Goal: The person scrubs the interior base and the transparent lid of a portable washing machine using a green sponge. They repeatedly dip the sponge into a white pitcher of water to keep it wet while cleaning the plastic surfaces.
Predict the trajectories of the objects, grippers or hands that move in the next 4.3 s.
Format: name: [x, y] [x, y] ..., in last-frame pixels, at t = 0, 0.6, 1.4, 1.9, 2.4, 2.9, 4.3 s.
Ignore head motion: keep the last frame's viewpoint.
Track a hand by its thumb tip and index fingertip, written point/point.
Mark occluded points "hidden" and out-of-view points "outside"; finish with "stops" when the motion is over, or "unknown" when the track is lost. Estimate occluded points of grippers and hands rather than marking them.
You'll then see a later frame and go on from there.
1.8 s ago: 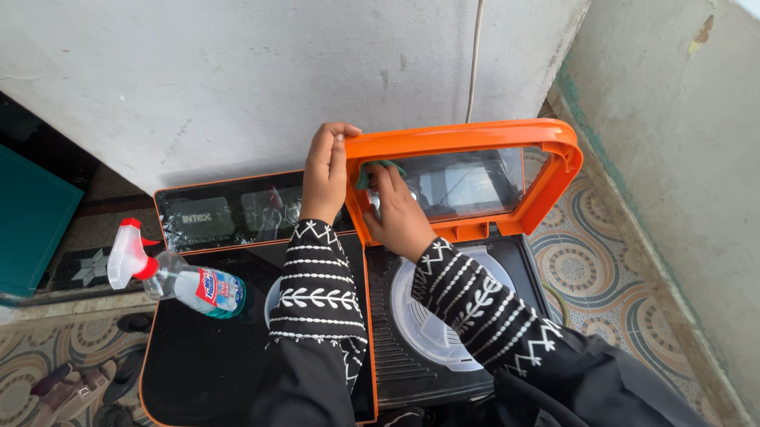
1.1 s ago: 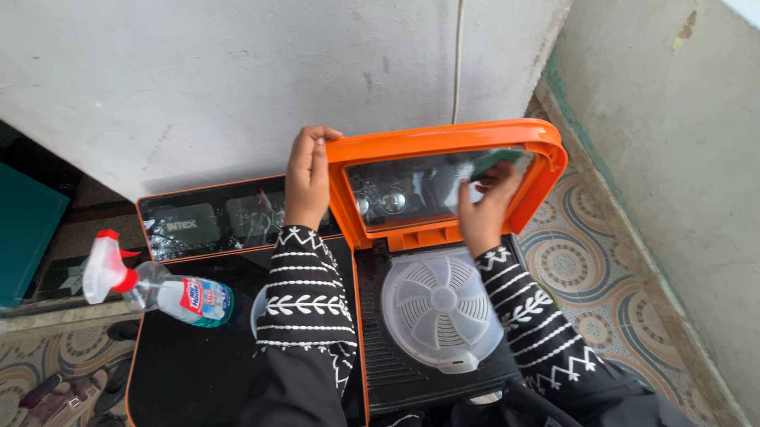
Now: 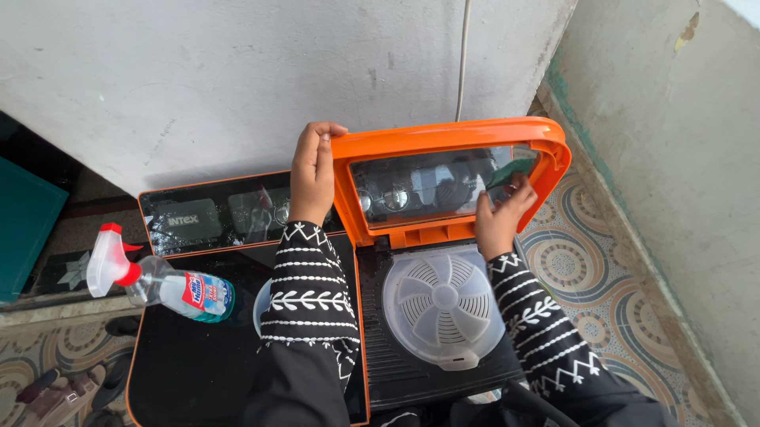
green sponge: [509, 176] [404, 186] [369, 185] [444, 189] [472, 184] [380, 210] [405, 229]
left hand: [325, 135]/[342, 137] [352, 137]/[352, 143] [358, 131]/[352, 147] [353, 129]/[348, 147] stops
right hand: [482, 193]/[517, 172] [392, 226]/[412, 185] [384, 210]/[369, 178] [441, 219]/[449, 184] [450, 208]/[489, 175] [380, 249]/[388, 203] [421, 253]/[406, 221]

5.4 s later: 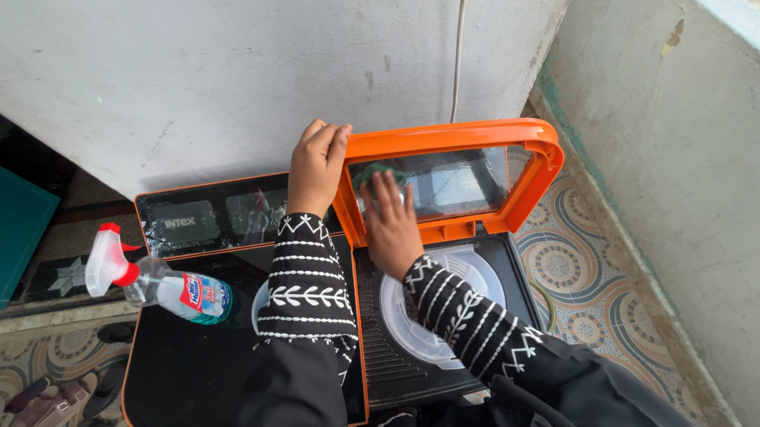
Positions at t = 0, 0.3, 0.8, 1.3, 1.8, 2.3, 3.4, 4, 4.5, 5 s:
green sponge: [378, 177] [403, 181] [500, 171] [383, 191] [488, 181] [491, 172] [368, 177] [506, 166] [488, 200] [428, 216]
right hand: [371, 222]/[366, 181] [404, 219]/[404, 181] [464, 206]/[506, 168] [384, 236]/[396, 190] [459, 219]/[490, 181] [441, 199]/[503, 167] [366, 226]/[360, 186] [469, 206]/[504, 167] [456, 237]/[489, 205] [401, 248]/[432, 216]

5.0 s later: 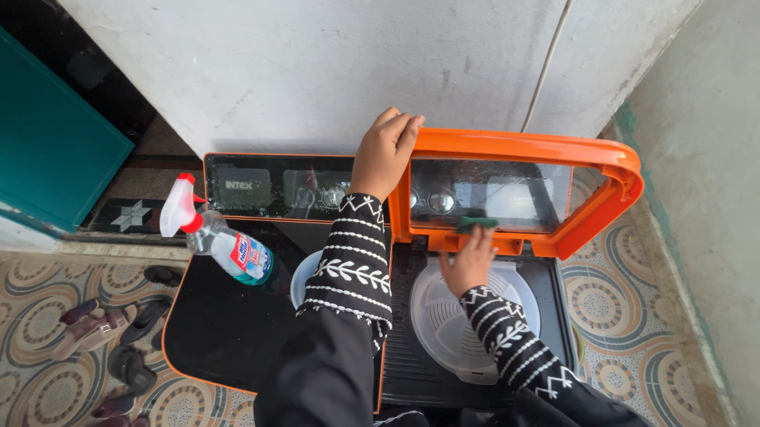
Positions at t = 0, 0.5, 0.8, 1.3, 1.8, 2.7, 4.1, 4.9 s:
green sponge: [476, 224] [438, 225] [488, 226] [539, 212] [444, 188] [554, 190] [533, 177] [466, 187]
right hand: [442, 251]/[479, 225] [431, 265]/[437, 225] [476, 260]/[492, 229] [503, 230]/[543, 213] [436, 232]/[448, 192] [492, 215]/[557, 190] [475, 193]/[535, 161] [446, 224]/[462, 186]

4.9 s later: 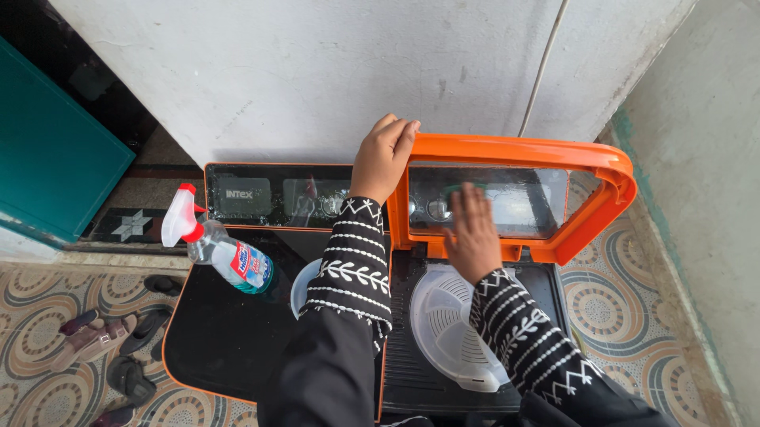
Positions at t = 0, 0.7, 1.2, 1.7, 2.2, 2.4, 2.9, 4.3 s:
green sponge: [461, 192] [521, 191] [454, 198] [564, 194] [432, 176] [409, 180] [411, 224] [545, 237]
right hand: [442, 229]/[457, 191] [502, 208]/[531, 183] [450, 224]/[456, 194] [518, 207]/[586, 190] [420, 204]/[438, 166] [401, 204]/[416, 166] [413, 241]/[414, 211] [544, 241]/[552, 238]

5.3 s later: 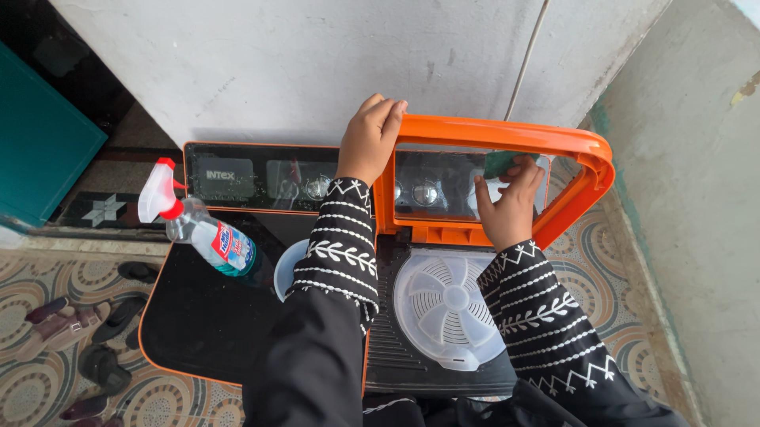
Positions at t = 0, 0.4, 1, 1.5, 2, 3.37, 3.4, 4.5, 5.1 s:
green sponge: [505, 163] [504, 164] [508, 172] [506, 185] [503, 193] [420, 157] [421, 158] [449, 216] [522, 207]
orange-framed transparent washer lid: [486, 181] [488, 183] [486, 182] [494, 185] [494, 195] [488, 185] stops
right hand: [478, 179]/[515, 155] [479, 181]/[514, 159] [489, 192]/[517, 171] [488, 204]/[514, 183] [481, 210]/[512, 191] [412, 195]/[424, 158] [403, 195]/[414, 158] [449, 262]/[450, 224] [501, 234]/[527, 210]

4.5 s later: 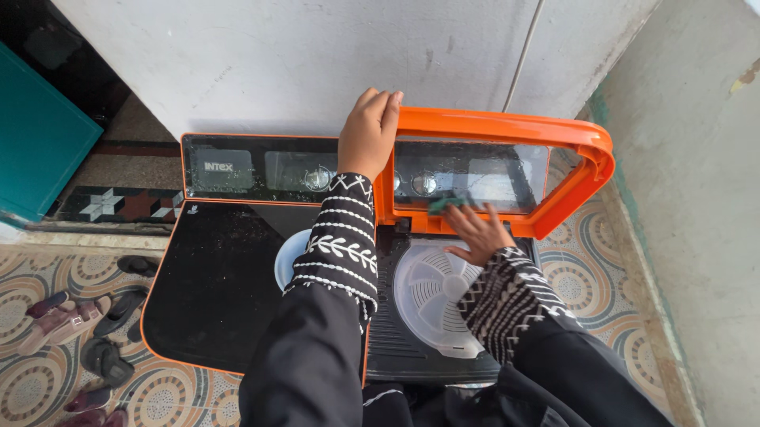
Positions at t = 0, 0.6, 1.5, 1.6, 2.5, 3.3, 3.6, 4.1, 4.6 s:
green sponge: [446, 205] [519, 196] [439, 167] [457, 168] [521, 174] [411, 158] [416, 200] [480, 198] [480, 199]
left hand: [399, 94]/[392, 116] [396, 94]/[390, 115] [398, 93]/[392, 112] [398, 93]/[391, 114] [443, 110]/[431, 123] [447, 114]/[425, 125] stops
right hand: [447, 250]/[448, 213] [498, 222]/[523, 198] [429, 204]/[435, 171] [445, 202]/[459, 171] [492, 197]/[528, 173] [399, 205]/[413, 161] [414, 240]/[422, 197] [457, 234]/[485, 198] [449, 237]/[488, 197]

